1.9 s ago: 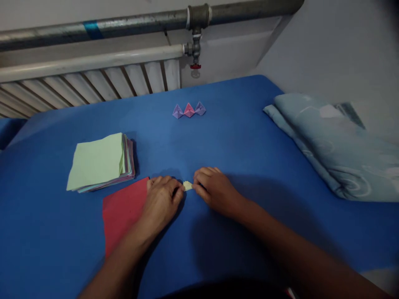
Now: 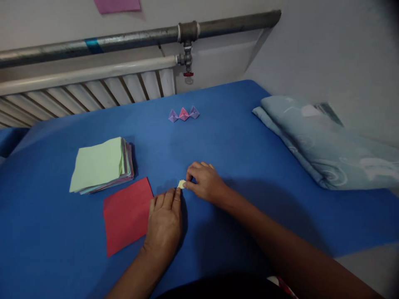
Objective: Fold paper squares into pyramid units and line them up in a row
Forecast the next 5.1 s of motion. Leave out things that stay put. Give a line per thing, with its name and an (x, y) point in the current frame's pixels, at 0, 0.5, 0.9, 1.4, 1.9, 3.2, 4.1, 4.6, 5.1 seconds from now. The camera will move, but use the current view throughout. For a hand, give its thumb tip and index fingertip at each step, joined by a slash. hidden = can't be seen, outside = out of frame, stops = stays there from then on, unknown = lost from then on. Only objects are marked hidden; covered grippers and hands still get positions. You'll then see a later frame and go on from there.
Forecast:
left hand: (176, 203)/(179, 189) (177, 202)/(180, 189) (177, 202)/(179, 188) (175, 201)/(180, 189) (174, 202)/(180, 189) (180, 184)/(183, 186) (170, 185)/(172, 188) (182, 186)/(175, 182) (176, 184)/(172, 178)
right hand: (184, 183)/(189, 183) (187, 183)/(190, 183) (193, 181)/(192, 183) (184, 184)/(187, 182) (190, 182)/(189, 181) (184, 182)/(183, 184) (194, 180)/(193, 183) (191, 187)/(191, 191) (190, 188)/(190, 193)

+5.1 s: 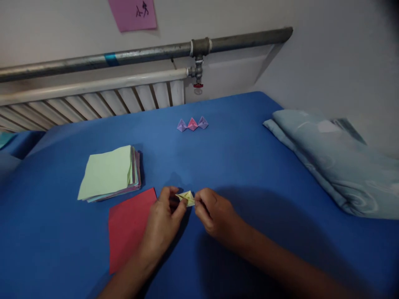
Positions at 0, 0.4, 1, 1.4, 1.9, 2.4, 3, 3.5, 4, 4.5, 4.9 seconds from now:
yellow origami pyramid: (187, 199) (187, 202) (190, 207) (191, 209) (191, 210) (190, 211) (184, 201) (188, 194) (188, 205) stops
left hand: (184, 197)/(179, 191) (184, 199)/(185, 193) (186, 202)/(193, 196) (187, 201)/(192, 198) (190, 202)/(192, 199) (188, 201)/(191, 197) (181, 193)/(182, 199) (185, 193)/(185, 192) (187, 203)/(188, 195) (186, 197)/(189, 197) (188, 196)/(189, 200)
right hand: (199, 203)/(198, 209) (193, 200)/(193, 199) (193, 200)/(192, 206) (192, 200)/(192, 206) (191, 199)/(192, 207) (192, 201)/(191, 208) (192, 194)/(191, 197) (195, 196)/(189, 186) (198, 201)/(185, 192) (191, 206)/(187, 189) (194, 199)/(190, 199)

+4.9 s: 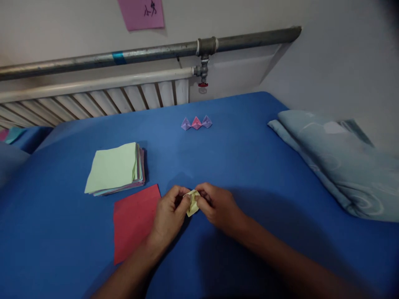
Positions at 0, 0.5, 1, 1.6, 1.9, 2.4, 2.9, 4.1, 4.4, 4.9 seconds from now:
left hand: (191, 193)/(192, 197) (193, 196)/(195, 198) (191, 195)/(194, 199) (191, 196)/(194, 199) (190, 200)/(194, 198) (190, 198)/(191, 200) (186, 200)/(187, 200) (165, 187)/(165, 186) (169, 190)/(171, 189) (190, 198)/(189, 198)
right hand: (197, 196)/(194, 196) (199, 196)/(195, 200) (194, 197)/(192, 200) (196, 196)/(199, 201) (201, 199)/(197, 199) (197, 197)/(196, 196) (204, 200)/(197, 197) (220, 214)/(219, 218) (208, 218)/(205, 217) (201, 197)/(200, 196)

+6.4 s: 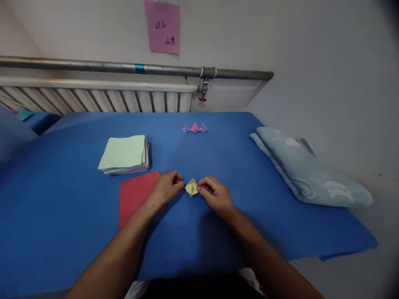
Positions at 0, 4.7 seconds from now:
yellow origami pyramid: (192, 188) (213, 128)
right hand: (198, 187)/(197, 188) (216, 133)/(217, 129)

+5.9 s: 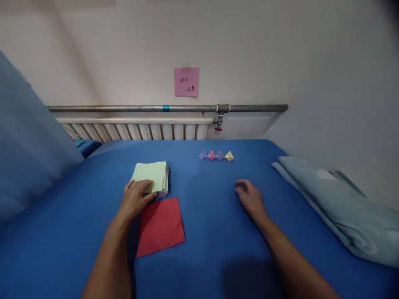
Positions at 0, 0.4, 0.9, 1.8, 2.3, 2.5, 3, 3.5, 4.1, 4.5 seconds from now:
light green paper square: (150, 175) (149, 174) (151, 173) (216, 226) (213, 228) (213, 228) (215, 205) (208, 204) (206, 196) (204, 195)
left hand: (155, 191)/(155, 183) (152, 186)/(153, 187) (152, 181)/(152, 183) (189, 222)/(197, 230) (188, 218)/(193, 226) (191, 214)/(195, 221) (194, 200)/(187, 184) (193, 202)/(191, 195) (190, 201)/(191, 196) (189, 199)/(193, 198)
right hand: (237, 188)/(235, 184) (236, 188)/(233, 184) (235, 187)/(233, 184) (232, 198)/(229, 197) (225, 206)/(220, 204) (218, 208)/(215, 202) (225, 193)/(225, 180) (220, 203)/(219, 197) (222, 205)/(215, 198) (224, 196)/(217, 193)

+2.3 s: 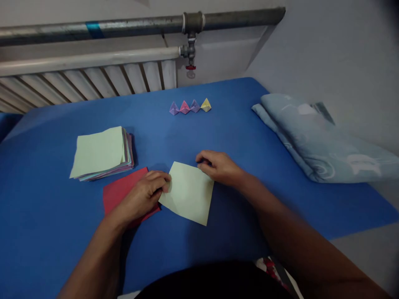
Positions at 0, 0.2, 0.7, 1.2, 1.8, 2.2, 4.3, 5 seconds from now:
light green paper square: (188, 192) (189, 192) (189, 169) (180, 170) (177, 160) (174, 161) (180, 176) (178, 178)
left hand: (161, 188)/(168, 194) (163, 184)/(168, 190) (161, 169)/(154, 151) (162, 172)/(160, 164) (158, 171)/(159, 164) (156, 169)/(160, 167) (175, 186)/(174, 180) (184, 191)/(185, 190)
right hand: (201, 165)/(196, 164) (193, 169)/(190, 164) (200, 152)/(200, 136) (194, 165)/(192, 158) (196, 166)/(189, 160) (198, 156)/(191, 154) (195, 182)/(194, 185) (202, 182)/(198, 184)

